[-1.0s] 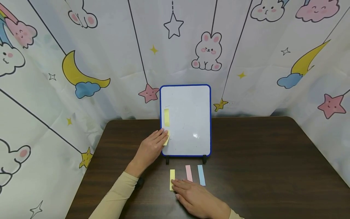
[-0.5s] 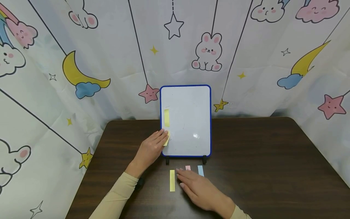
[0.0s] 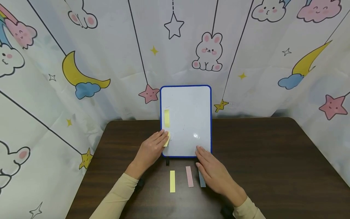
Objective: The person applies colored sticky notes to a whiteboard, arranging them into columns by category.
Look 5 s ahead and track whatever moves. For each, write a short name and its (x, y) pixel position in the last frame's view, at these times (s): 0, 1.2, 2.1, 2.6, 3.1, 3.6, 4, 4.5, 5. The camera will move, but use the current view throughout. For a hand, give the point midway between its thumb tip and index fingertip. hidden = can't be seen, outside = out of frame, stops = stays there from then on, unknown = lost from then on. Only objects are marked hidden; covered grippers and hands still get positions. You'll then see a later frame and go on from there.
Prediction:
left hand: (167, 142) (168, 143) (170, 148) (170, 148) (172, 146) (177, 150) (183, 158) (192, 172) (192, 177)
right hand: (197, 159) (205, 150) (206, 149) (206, 150) (207, 150) (210, 154) (209, 159) (203, 170) (196, 181)

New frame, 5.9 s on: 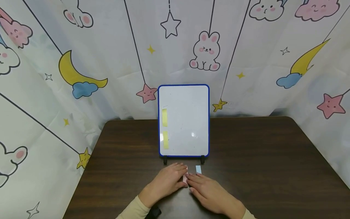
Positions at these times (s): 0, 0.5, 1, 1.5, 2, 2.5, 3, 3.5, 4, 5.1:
pink sticky note: (185, 176) (185, 177) (185, 177) (186, 174) (186, 172) (185, 170) (184, 169) (183, 167) (183, 166) (181, 149)
left hand: (189, 178) (188, 177) (190, 179) (188, 174) (189, 173) (188, 171) (187, 168) (186, 167) (185, 166) (184, 147)

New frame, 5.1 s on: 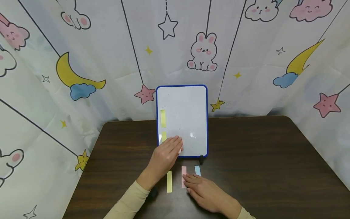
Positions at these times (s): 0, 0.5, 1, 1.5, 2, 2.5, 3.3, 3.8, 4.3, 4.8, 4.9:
pink sticky note: (180, 150) (180, 136) (180, 123) (179, 119) stops
left hand: (183, 147) (182, 131) (181, 119) (179, 115) (182, 117) (180, 117) (179, 118) (179, 118) (179, 118) (181, 121) (181, 121)

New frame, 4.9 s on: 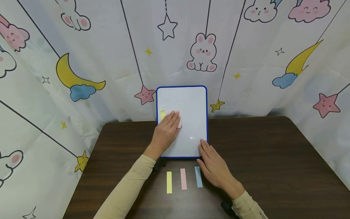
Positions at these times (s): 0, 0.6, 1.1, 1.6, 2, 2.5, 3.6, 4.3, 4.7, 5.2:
left hand: (181, 121) (181, 126) (181, 126) (183, 128) (186, 133) (186, 148) (186, 178) stops
right hand: (199, 154) (199, 154) (199, 154) (200, 153) (200, 153) (200, 157) (191, 182) (185, 190) (188, 186) (187, 184)

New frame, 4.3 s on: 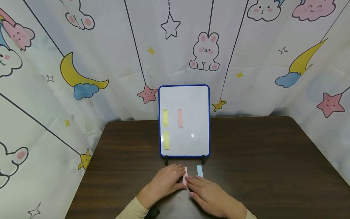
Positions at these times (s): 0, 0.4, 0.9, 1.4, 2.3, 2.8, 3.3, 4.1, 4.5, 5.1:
pink sticky note: (185, 178) (186, 177) (185, 175) (186, 173) (186, 170) (185, 169) (184, 168) (183, 166) (183, 163) (182, 159)
left hand: (187, 180) (186, 179) (188, 179) (187, 174) (187, 172) (186, 170) (186, 169) (185, 166) (185, 164) (182, 159)

